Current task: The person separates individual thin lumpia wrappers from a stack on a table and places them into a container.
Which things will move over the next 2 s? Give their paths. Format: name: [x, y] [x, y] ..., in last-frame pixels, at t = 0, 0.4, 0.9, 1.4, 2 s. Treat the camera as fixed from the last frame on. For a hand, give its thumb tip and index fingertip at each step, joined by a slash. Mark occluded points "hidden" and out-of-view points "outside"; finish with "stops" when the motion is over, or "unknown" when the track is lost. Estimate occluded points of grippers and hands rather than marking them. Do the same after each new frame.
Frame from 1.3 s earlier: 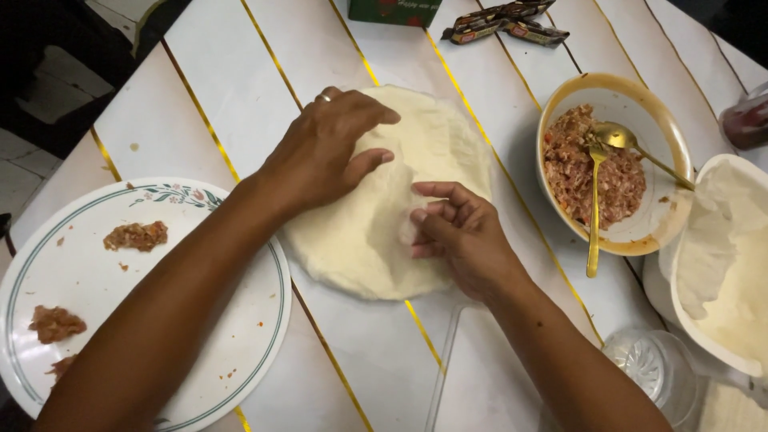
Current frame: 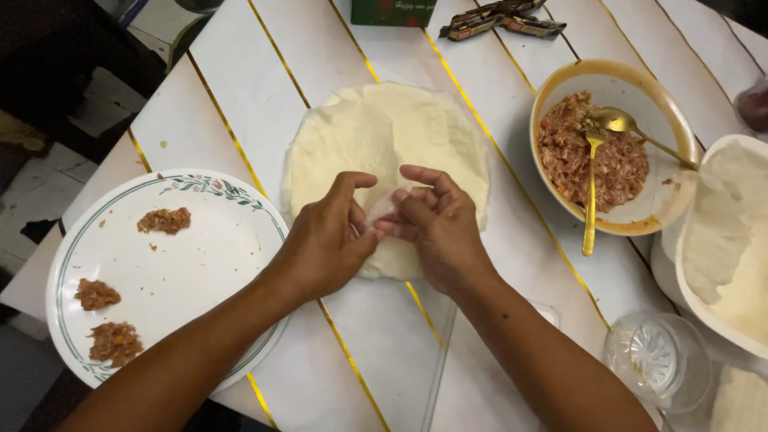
thin translucent lumpia wrapper: [377, 178] [395, 193] [385, 194] [379, 190] [390, 187]
left hand: [374, 237]/[370, 182] [370, 221]/[373, 178] [359, 208]/[365, 162] [354, 190]/[358, 153] [366, 209]/[371, 159]
right hand: [398, 193]/[404, 172] [408, 229]/[415, 199] [379, 259]/[372, 223] [362, 278]/[359, 258] [371, 236]/[366, 217]

